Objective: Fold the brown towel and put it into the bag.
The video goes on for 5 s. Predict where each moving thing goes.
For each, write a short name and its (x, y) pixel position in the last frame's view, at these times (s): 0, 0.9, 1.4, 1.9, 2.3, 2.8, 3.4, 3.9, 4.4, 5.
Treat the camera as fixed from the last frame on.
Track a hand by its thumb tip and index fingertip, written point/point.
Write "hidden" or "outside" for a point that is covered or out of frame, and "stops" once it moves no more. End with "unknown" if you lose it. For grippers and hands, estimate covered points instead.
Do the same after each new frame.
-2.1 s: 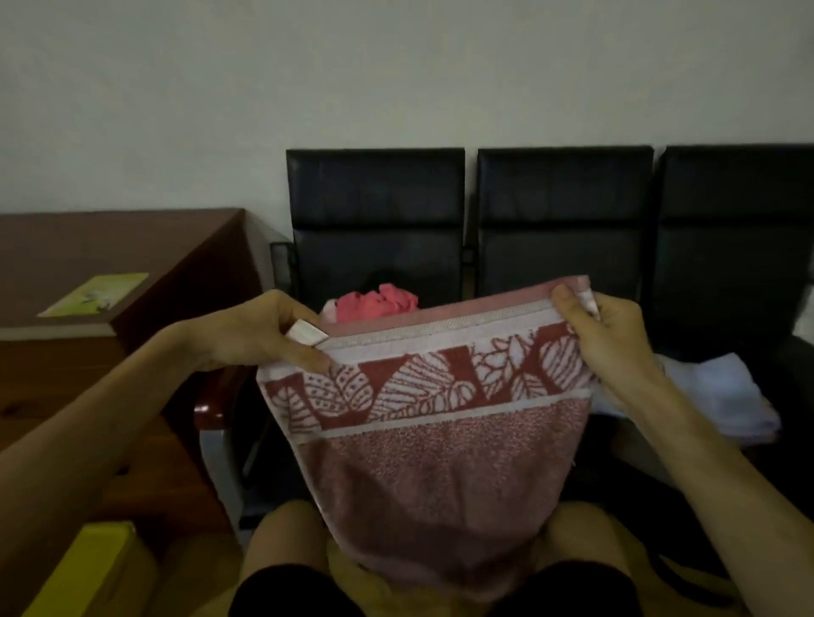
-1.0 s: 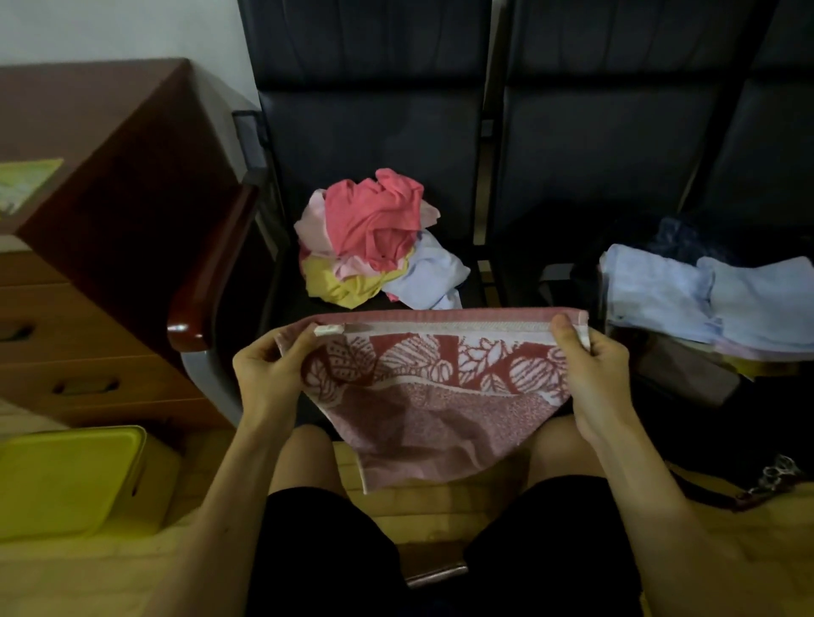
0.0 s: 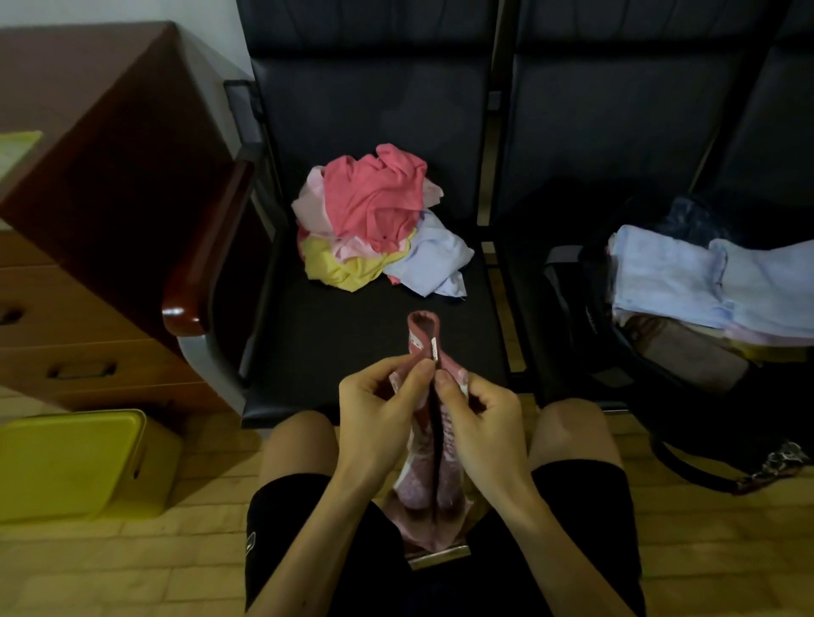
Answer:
brown leaf-patterned towel: (430, 426) (427, 390) (451, 374) (458, 386) (454, 391) (427, 406) (462, 414) (429, 431) (448, 404) (426, 395)
left hand: (426, 364)/(437, 358) (414, 328)/(435, 332) (365, 283)/(387, 286) (382, 278)/(405, 288) (396, 269)/(415, 290) (333, 272)/(363, 291) (443, 451)/(441, 406) (389, 349)/(418, 362) (411, 426)/(411, 349) (377, 307)/(384, 279)
right hand: (440, 372)/(427, 385) (482, 356)/(513, 324) (506, 288)/(491, 289) (547, 280)/(522, 319) (504, 333)/(500, 320) (475, 396)/(453, 381) (483, 344)/(463, 341) (448, 422)/(438, 410) (479, 369)/(485, 328) (477, 358)/(488, 283)

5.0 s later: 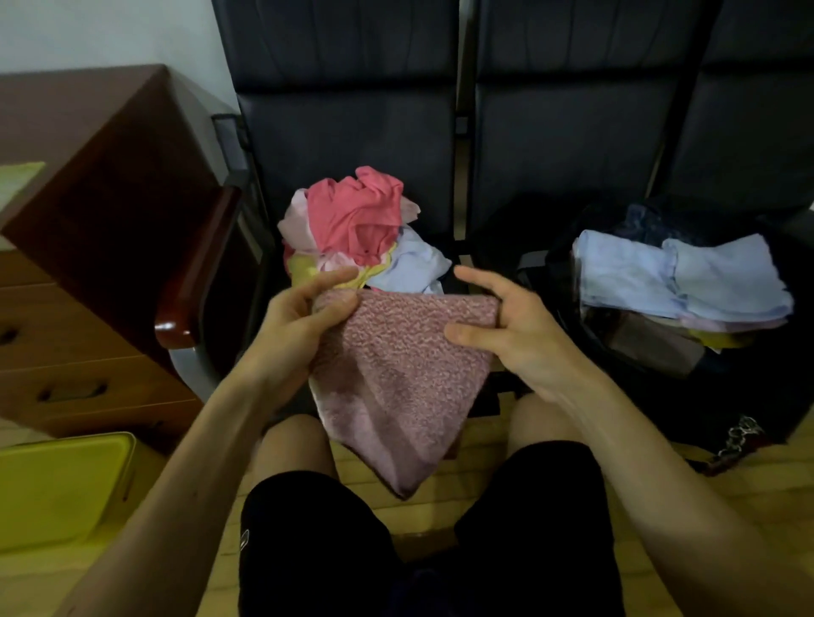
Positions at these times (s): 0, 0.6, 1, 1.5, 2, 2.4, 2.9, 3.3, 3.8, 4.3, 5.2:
brown leaf-patterned towel: (401, 375) (379, 332) (388, 338) (394, 339) (408, 368) (430, 408) (448, 443) (429, 385) (401, 352) (392, 358) (403, 361)
left hand: (353, 299)/(359, 275) (327, 267)/(323, 239) (334, 262)/(341, 254) (349, 278)/(337, 276) (361, 247)/(356, 271) (334, 274)/(363, 290) (409, 385)/(429, 389) (378, 367)/(379, 366) (336, 298)/(344, 288) (346, 344)/(339, 283) (376, 341)/(358, 331)
right hand: (443, 337)/(451, 274) (428, 297)/(428, 254) (443, 272)/(445, 254) (466, 286)/(480, 297) (429, 404)/(435, 379) (448, 396)/(440, 381) (455, 364)/(454, 352) (462, 353)/(454, 351) (438, 311)/(473, 264) (445, 333)/(439, 275) (478, 331)/(483, 335)

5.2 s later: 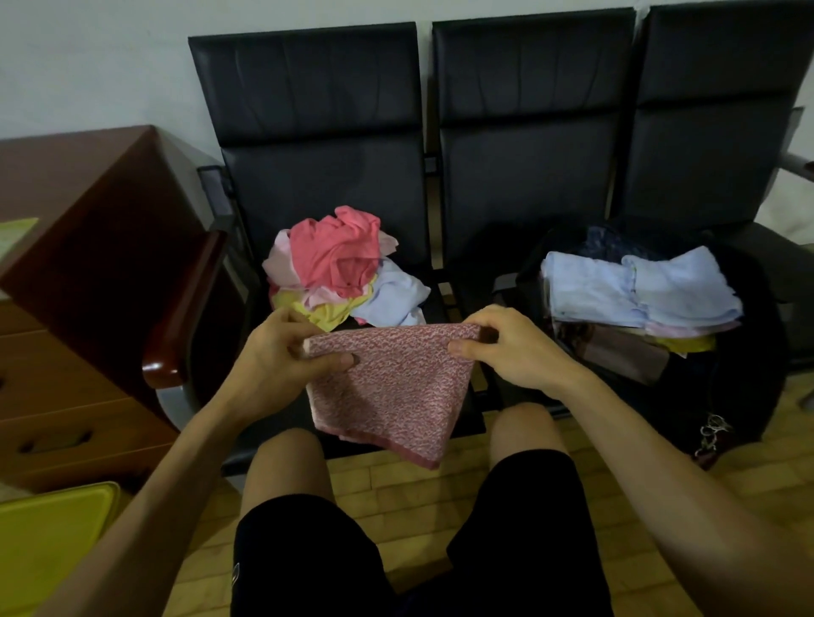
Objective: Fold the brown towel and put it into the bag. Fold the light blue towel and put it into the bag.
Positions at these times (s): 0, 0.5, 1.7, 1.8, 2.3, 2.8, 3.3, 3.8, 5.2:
brown leaf-patterned towel: (388, 385) (389, 391) (603, 289) (600, 285) (593, 296) (592, 289) stops
light blue towel: (393, 296) (393, 296) (393, 296) (393, 296) (393, 296) (393, 296) (392, 285) (391, 280) (383, 309)
left hand: (354, 360)/(338, 353) (358, 306)/(353, 305) (601, 273)/(587, 252) (597, 270)/(583, 249) (580, 281)/(556, 264) (428, 321)/(427, 324) (368, 312)/(366, 313) (378, 298)/(378, 311) outside/(346, 19)
right hand: (449, 345)/(454, 349) (414, 400)/(425, 369) (634, 275)/(645, 258) (627, 273)/(639, 253) (613, 288)/(641, 271) (468, 336)/(470, 323) (382, 312)/(380, 315) (381, 303)/(382, 306) (434, 303)/(435, 307)

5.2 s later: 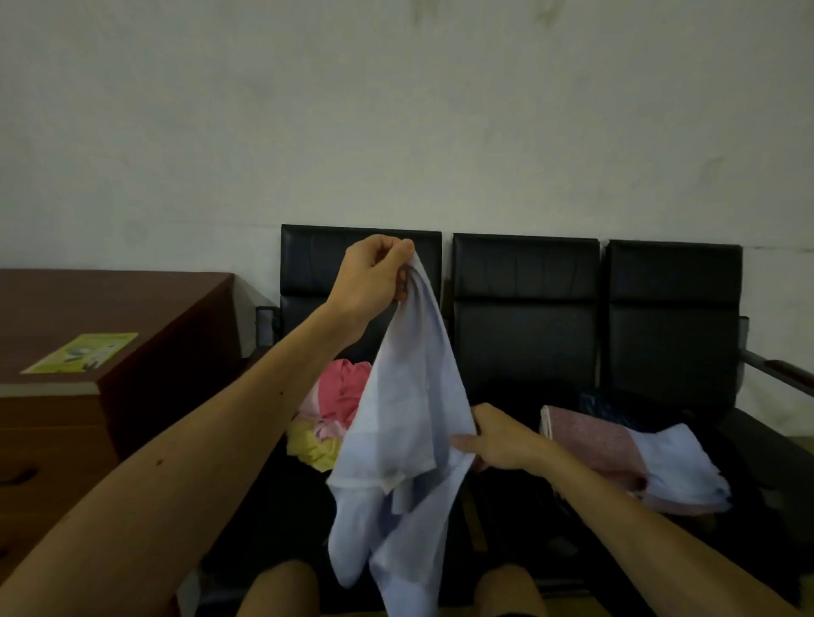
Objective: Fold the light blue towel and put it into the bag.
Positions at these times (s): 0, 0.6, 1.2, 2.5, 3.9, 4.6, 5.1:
light blue towel: (404, 439) (484, 454) (487, 468) (434, 525) (404, 553) (399, 563) (402, 564)
left hand: (404, 244)/(412, 259) (497, 308)/(481, 342) (456, 304)/(462, 300) (438, 412)/(426, 419) (310, 483)/(318, 488) (352, 495)/(362, 501) (398, 512)/(410, 514)
right hand: (445, 439)/(446, 443) (475, 280)/(462, 274) (487, 274)/(446, 314) (452, 432)/(459, 416) (493, 494)/(489, 515) (450, 497)/(451, 513) (412, 512)/(411, 521)

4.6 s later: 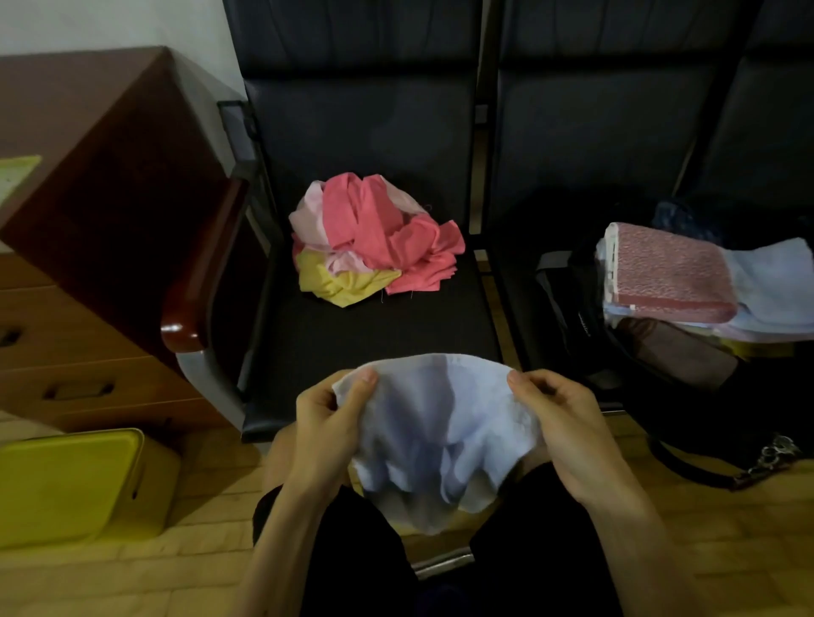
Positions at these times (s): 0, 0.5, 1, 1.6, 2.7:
light blue towel: (436, 433) (438, 432) (437, 434) (434, 422) (448, 383)
left hand: (373, 368)/(387, 375) (433, 389)/(449, 389) (454, 409)/(456, 387) (428, 353)/(447, 352) (378, 314)/(402, 285)
right hand: (503, 370)/(500, 381) (451, 381)/(450, 391) (448, 378)/(444, 386) (459, 383)/(443, 337) (516, 305)/(521, 299)

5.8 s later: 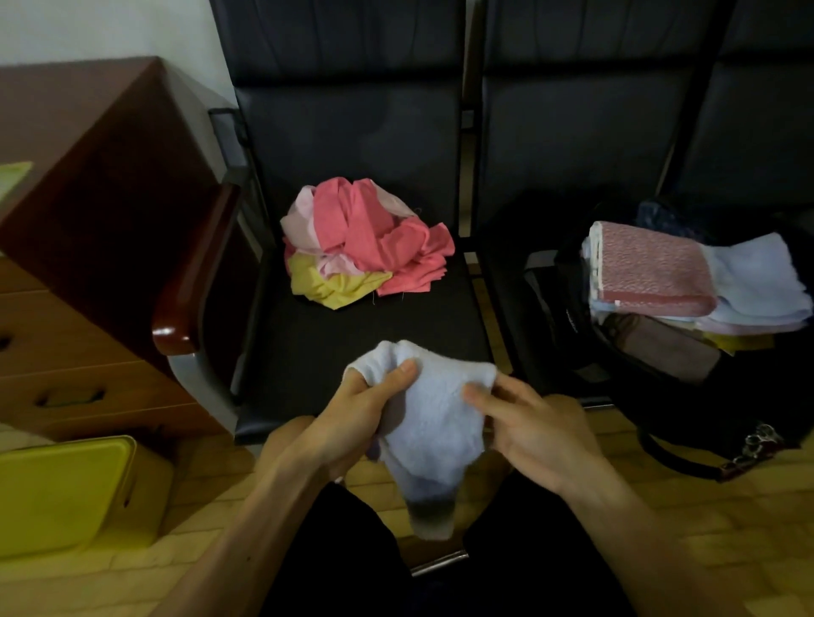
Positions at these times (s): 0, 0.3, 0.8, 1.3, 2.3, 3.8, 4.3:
light blue towel: (430, 422) (456, 421) (434, 392) (423, 323) (435, 354) (448, 425) (440, 438)
left hand: (419, 358)/(429, 356) (429, 418)/(443, 399) (409, 376)/(410, 315) (378, 236)/(341, 178) (366, 272)/(358, 263) (339, 288)/(390, 308) (413, 411)/(427, 414)
right hand: (460, 386)/(448, 384) (492, 335)/(476, 339) (489, 337)/(512, 305) (498, 240)/(507, 185) (507, 252)/(510, 271) (475, 379)/(458, 382) (483, 349)/(459, 352)

